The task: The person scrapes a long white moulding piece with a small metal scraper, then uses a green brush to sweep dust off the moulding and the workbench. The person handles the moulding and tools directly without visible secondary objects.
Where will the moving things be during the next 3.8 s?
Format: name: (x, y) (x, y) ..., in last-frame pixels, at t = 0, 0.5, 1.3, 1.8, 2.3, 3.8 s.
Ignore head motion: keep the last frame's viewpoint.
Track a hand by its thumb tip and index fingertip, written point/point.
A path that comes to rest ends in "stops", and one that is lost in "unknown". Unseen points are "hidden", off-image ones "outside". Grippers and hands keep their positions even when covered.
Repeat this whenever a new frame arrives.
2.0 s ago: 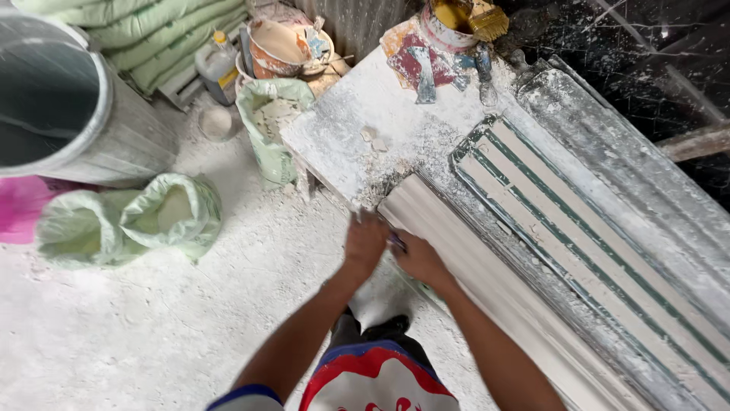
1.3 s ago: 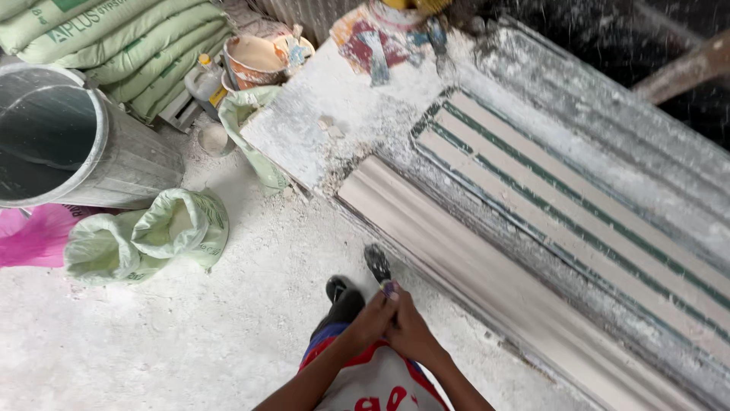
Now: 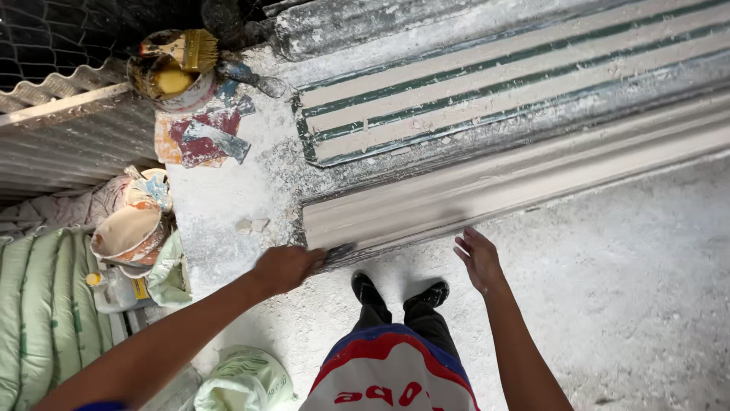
small metal scraper with purple handle: (332, 255) (307, 258) (298, 212) (304, 208) (310, 211) (390, 254)
left hand: (326, 267)/(334, 251) (302, 262)/(309, 247) (319, 230)/(310, 240) (322, 220)/(308, 232) (323, 234)/(308, 241) (370, 269)/(380, 257)
right hand: (469, 236)/(467, 227) (470, 239)/(469, 233) (461, 235)/(459, 236) (463, 235)/(452, 238) (462, 238)/(454, 238) (456, 244)/(453, 245)

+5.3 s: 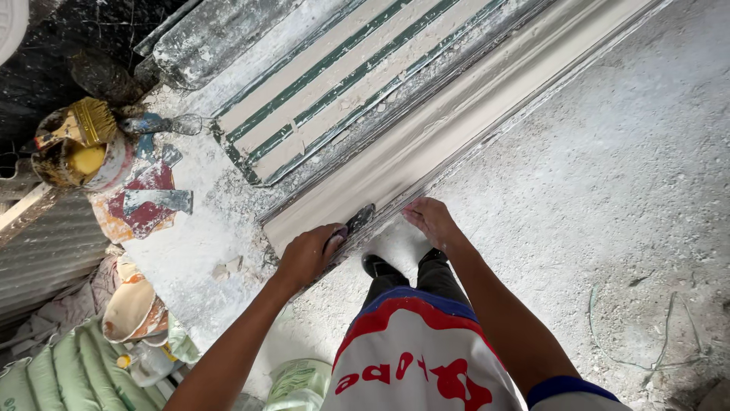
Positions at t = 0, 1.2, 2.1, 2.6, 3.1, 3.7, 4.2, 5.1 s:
small metal scraper with purple handle: (349, 227) (379, 218) (389, 207) (431, 168) (421, 174) (456, 144) (471, 136) (491, 121)
left hand: (339, 239)/(342, 228) (346, 248)/(359, 233) (381, 209)/(378, 202) (416, 182)/(417, 178) (417, 180)/(418, 174) (450, 150)/(451, 143) (459, 148)/(459, 138) (476, 136)/(478, 128)
right hand: (415, 205)/(413, 206) (410, 211)/(406, 208) (407, 209)/(406, 205) (407, 206)/(405, 202) (412, 205)/(409, 198) (491, 186)/(486, 178) (508, 129)/(531, 103) (508, 130)/(536, 109)

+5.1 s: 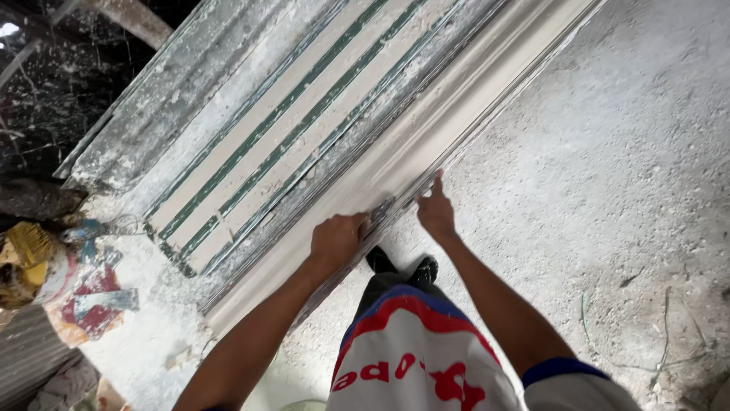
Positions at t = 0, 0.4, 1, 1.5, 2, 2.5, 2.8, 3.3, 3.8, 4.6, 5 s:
small metal scraper with purple handle: (375, 215) (378, 212) (381, 207) (381, 199) (401, 185) (402, 191) (412, 181) (408, 187) (469, 113) (436, 179) (490, 96)
left hand: (361, 234)/(366, 222) (367, 225)/(370, 220) (370, 224)/(374, 209) (372, 211)/(379, 201) (389, 198)/(391, 196) (397, 196)/(401, 185) (402, 195)/(404, 190) (395, 196)/(401, 189) (446, 136)/(455, 128) (410, 194)/(423, 172) (473, 107)/(460, 108)
right hand: (416, 201)/(443, 175) (423, 192)/(451, 166) (420, 195)/(447, 170) (423, 196)/(446, 174) (426, 190)/(448, 169) (421, 192)/(444, 172) (420, 194)/(454, 177) (423, 195)/(445, 185) (428, 196)/(435, 186) (500, 118)/(525, 93) (500, 120)/(518, 92)

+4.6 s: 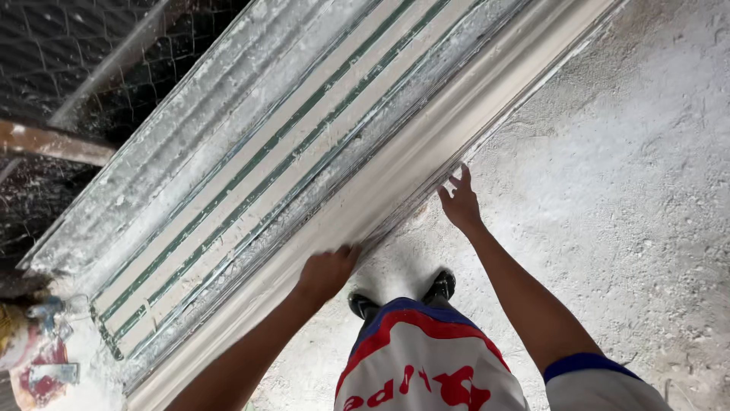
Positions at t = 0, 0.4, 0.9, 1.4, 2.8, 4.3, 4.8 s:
small metal scraper with purple handle: (365, 245) (415, 170) (369, 236) (441, 167) outside outside (645, 41)
left hand: (339, 259)/(352, 239) (397, 180)/(388, 179) (350, 251)/(370, 223) (418, 180)/(429, 162) (627, 7)/(612, 11) outside (630, 63)/(639, 43)
right hand: (438, 184)/(463, 159) (438, 185)/(457, 158) (448, 174)/(455, 159) (454, 179)/(463, 158) (634, 38)/(611, 54) (656, 42)/(639, 48) outside/(714, 25)

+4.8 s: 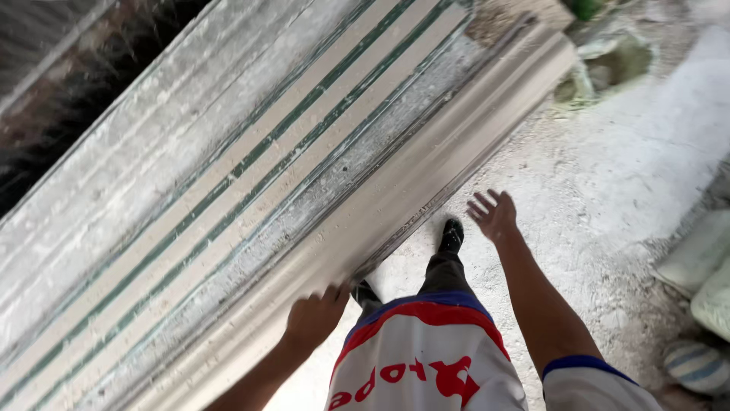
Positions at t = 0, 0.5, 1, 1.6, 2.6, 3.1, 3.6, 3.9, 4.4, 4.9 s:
small metal scraper with purple handle: (357, 276) (397, 260) (381, 263) (429, 226) (429, 223) (401, 238) (363, 260) (410, 230) (406, 235) (449, 196)
left hand: (338, 305)/(349, 282) (382, 282)/(389, 262) (356, 295)/(364, 276) (412, 252)/(419, 236) (409, 257)/(410, 237) (390, 258)/(398, 240) (335, 287)/(350, 268) (394, 253)/(393, 238) (396, 247)/(405, 226) (432, 213)/(438, 195)
right hand: (504, 194)/(487, 190) (516, 171)/(501, 162) (519, 168)/(501, 168) (514, 155)/(520, 151) (506, 154)/(505, 153) (509, 150)/(504, 150) (511, 148)/(506, 150) (510, 148)/(504, 151) (506, 149)/(499, 150) (503, 147)/(497, 146)

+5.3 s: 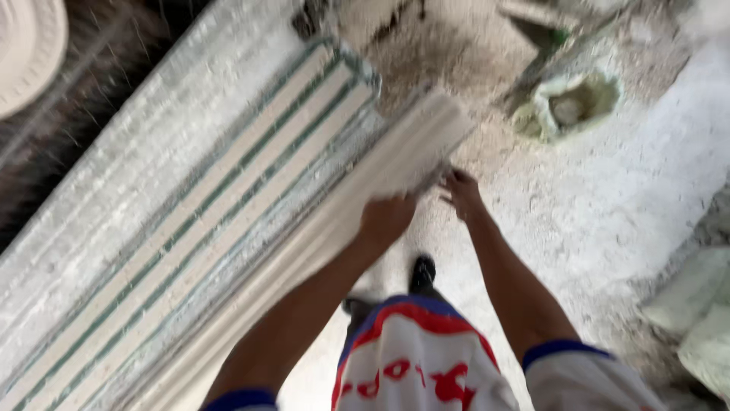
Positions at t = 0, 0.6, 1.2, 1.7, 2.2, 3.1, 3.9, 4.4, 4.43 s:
small metal scraper with purple handle: (424, 186) (409, 199) (441, 180) (468, 164) (437, 184) (422, 172) (446, 172) (405, 173) (390, 181)
left hand: (406, 209)/(404, 208) (405, 216)/(403, 209) (433, 188)/(434, 188) (448, 197)/(444, 194) (431, 195)/(430, 182) (408, 190)/(412, 175) (426, 187)/(425, 185) (394, 192)/(392, 192) (381, 205)/(380, 201)
right hand: (447, 173)/(445, 170) (448, 169)/(445, 169) (449, 178)/(445, 174) (446, 182)/(444, 180) (445, 182)/(440, 182) (442, 193)/(439, 186) (457, 207)/(450, 202) (418, 209)/(415, 206) (411, 210)/(408, 206)

